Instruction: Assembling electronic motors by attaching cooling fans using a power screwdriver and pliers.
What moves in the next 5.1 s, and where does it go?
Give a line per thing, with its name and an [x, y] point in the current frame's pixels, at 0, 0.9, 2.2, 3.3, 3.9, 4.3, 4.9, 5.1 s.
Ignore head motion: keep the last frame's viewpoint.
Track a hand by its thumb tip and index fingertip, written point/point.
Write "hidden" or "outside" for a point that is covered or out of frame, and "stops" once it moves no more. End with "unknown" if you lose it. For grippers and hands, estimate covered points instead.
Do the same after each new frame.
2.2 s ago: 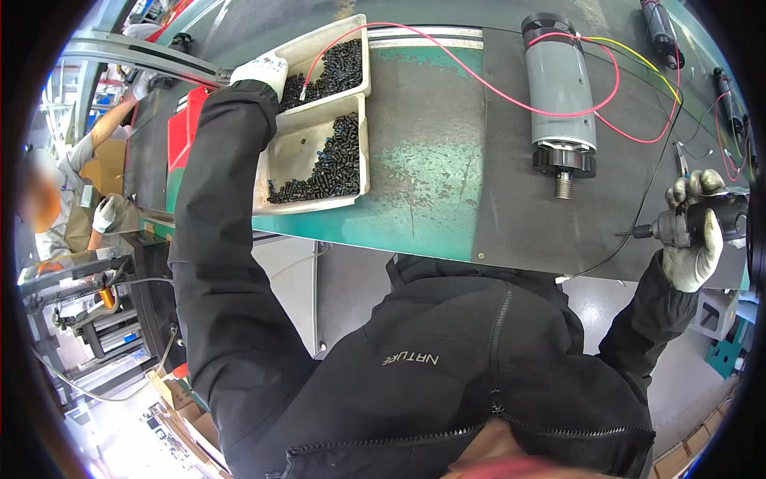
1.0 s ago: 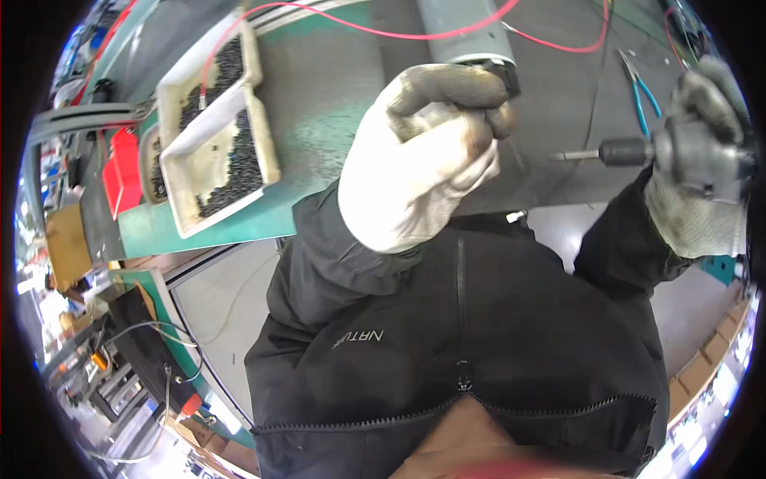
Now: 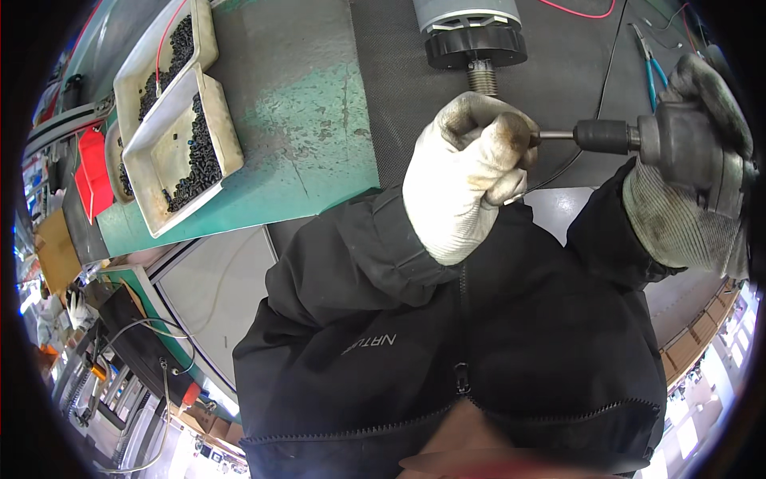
power screwdriver: [688, 146] [663, 118] [608, 56] hidden [684, 133] [645, 65] [612, 56] [589, 49]
grey motor with fan and wires: [470, 18] [470, 18] [467, 11] outside outside [467, 19] [464, 21] [473, 17]
small black screw: hidden hidden hidden hidden [512, 129] [495, 77] [477, 69] hidden
left hand: [495, 128]/[526, 123] [491, 102]/[521, 139] [455, 73]/[502, 80] [248, 134]/[244, 116] [488, 121]/[513, 110] [452, 69]/[499, 82] [494, 77]/[508, 106] [498, 72]/[510, 96]

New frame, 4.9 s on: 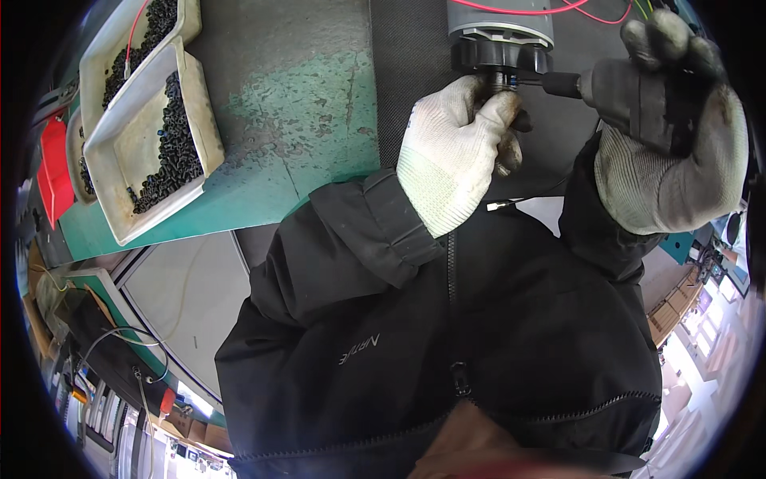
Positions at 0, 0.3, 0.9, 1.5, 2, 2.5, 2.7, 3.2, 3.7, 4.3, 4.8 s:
power screwdriver: [640, 98] [633, 98] [714, 103] hidden hidden hidden hidden hidden hidden hidden hidden
blue-handled pliers: [650, 95] [650, 95] [650, 95] [644, 94] [641, 92] [624, 76] [590, 59] [623, 62] outside [696, 128] [733, 155]
grey motor with fan and wires: [500, 26] [507, 23] outside outside outside outside outside outside outside [660, 75] [656, 132]
left hand: [521, 90]/[521, 116] [524, 85]/[523, 106] [517, 107]/[490, 89] [78, 170]/[74, 176] [82, 130]/[76, 133] outside outside outside outside unknown

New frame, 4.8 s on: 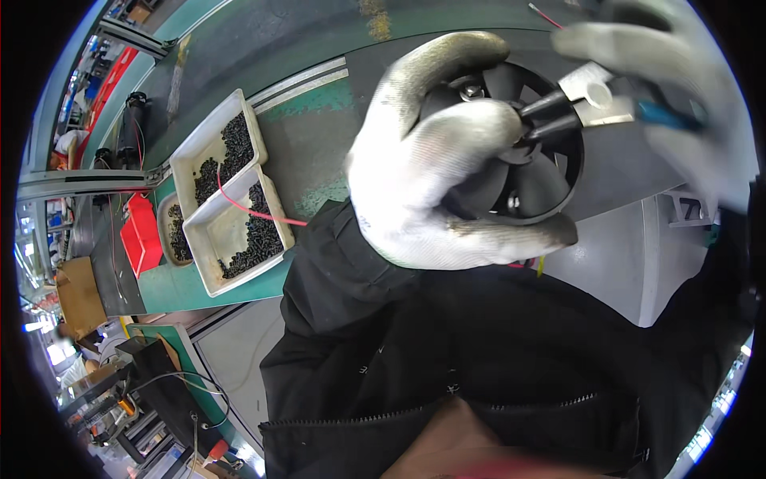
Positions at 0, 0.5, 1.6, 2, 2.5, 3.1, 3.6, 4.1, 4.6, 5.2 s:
blue-handled pliers: [604, 102] [578, 118] hidden hidden hidden hidden [581, 122] stops
grey motor with fan and wires: [509, 150] [496, 186] outside outside stops
grey motor with fan and wires: hidden hidden [89, 154] [89, 154] [113, 147] [180, 61] outside [376, 20] [414, 70] [420, 79]
left hand: [539, 225]/[524, 98] [525, 278]/[494, 174] [389, 305]/[376, 281] [183, 292]/[172, 306] [185, 286]/[168, 301] [180, 279]/[168, 294] [250, 265]/[235, 231] [544, 129]/[512, 115] [221, 141]/[211, 140] [205, 156]/[202, 158]
right hand: [600, 76]/[575, 40] [581, 122]/[583, 96] outside [131, 130]/[134, 136] [122, 171]/[124, 181] [209, 36]/[225, 26] outside [422, 43]/[457, 53] [433, 165]/[433, 168] [634, 39]/[624, 18]

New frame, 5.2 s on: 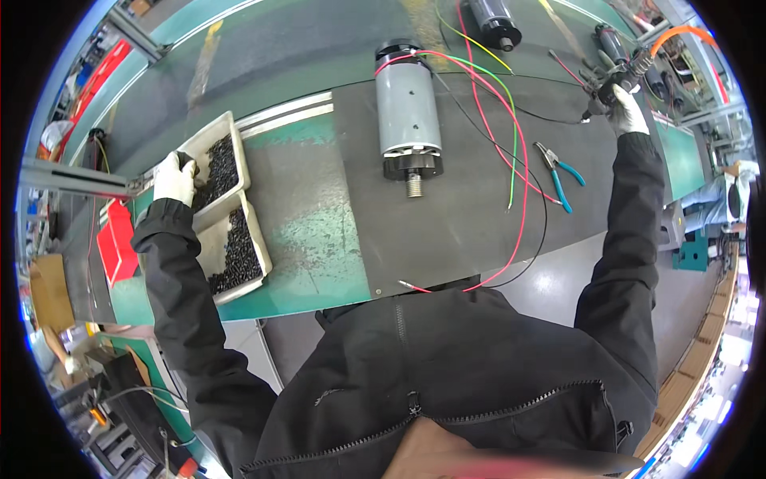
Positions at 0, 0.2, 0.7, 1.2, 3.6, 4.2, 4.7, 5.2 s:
power screwdriver: [613, 86] [605, 84] [590, 115] [553, 179] [544, 179] [561, 185] [547, 191] [519, 205]
small black screw: hidden hidden hidden hidden hidden hidden [418, 212] [442, 221]
left hand: [187, 167]/[184, 169] [190, 181]/[189, 167] [374, 182]/[416, 172] [432, 211]/[444, 235] [220, 249]/[213, 245] [212, 240]/[207, 231] [403, 223]/[413, 192] [422, 217]/[435, 209]

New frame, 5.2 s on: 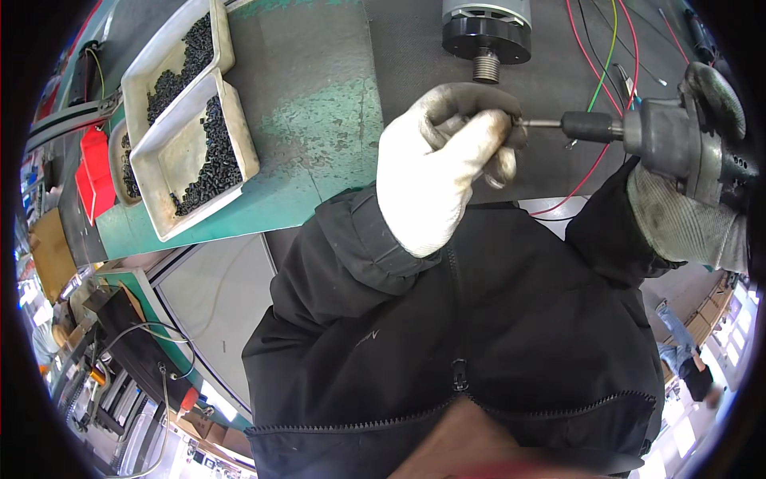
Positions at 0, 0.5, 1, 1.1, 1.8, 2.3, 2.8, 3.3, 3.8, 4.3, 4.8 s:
power screwdriver: [676, 141] [647, 90] [584, 27] [578, 26] hidden hidden hidden hidden hidden hidden hidden
blue-handled pliers: [630, 91] [630, 91] [630, 91] [630, 91] [630, 91] [651, 110] [655, 115] [688, 114] [688, 94] hidden hidden
grey motor with fan and wires: [486, 17] [486, 17] [485, 9] [484, 8] outside outside stops
small black screw: [516, 121] [502, 93] hidden hidden hidden hidden hidden hidden hidden hidden hidden
left hand: [490, 108]/[505, 102] [484, 76]/[516, 107] [496, 66]/[508, 78] [495, 64]/[508, 78] [488, 87]/[466, 67] [184, 197]/[174, 193] [126, 155]/[121, 156] [114, 164]/[113, 164] [118, 125]/[119, 121] [494, 73]/[489, 64] [455, 55]/[487, 55]

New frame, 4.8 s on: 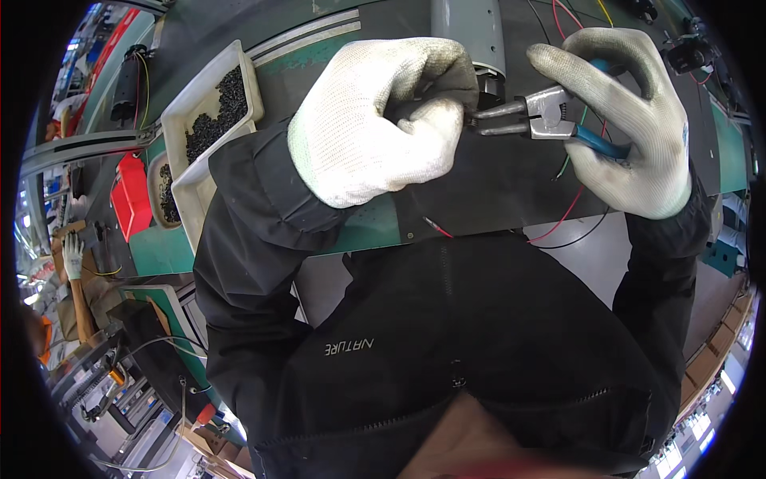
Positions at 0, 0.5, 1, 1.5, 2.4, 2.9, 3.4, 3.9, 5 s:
blue-handled pliers: [557, 116] [562, 113] [554, 109] [555, 37] [671, 44] hidden [694, 56] [636, 88] hidden
grey motor with fan and wires: [469, 26] [469, 26] [469, 26] [466, 57] [493, 66] [555, 111] [536, 140] [549, 132] hidden
left hand: [419, 123]/[445, 117] [436, 117]/[451, 116] [447, 109]/[454, 113] [450, 101]/[475, 112] [545, 16]/outside [590, 206]/[606, 48] [559, 221]/[559, 85] [594, 237]/[596, 125] [170, 254]/[154, 266]
right hand: [607, 133]/[546, 54] [603, 130]/[548, 56] [599, 119]/[541, 49] [562, 11]/outside [606, 69]/[570, 22] [714, 166]/[658, 52] [643, 60]/[639, 15] [628, 106]/[642, 90] outside

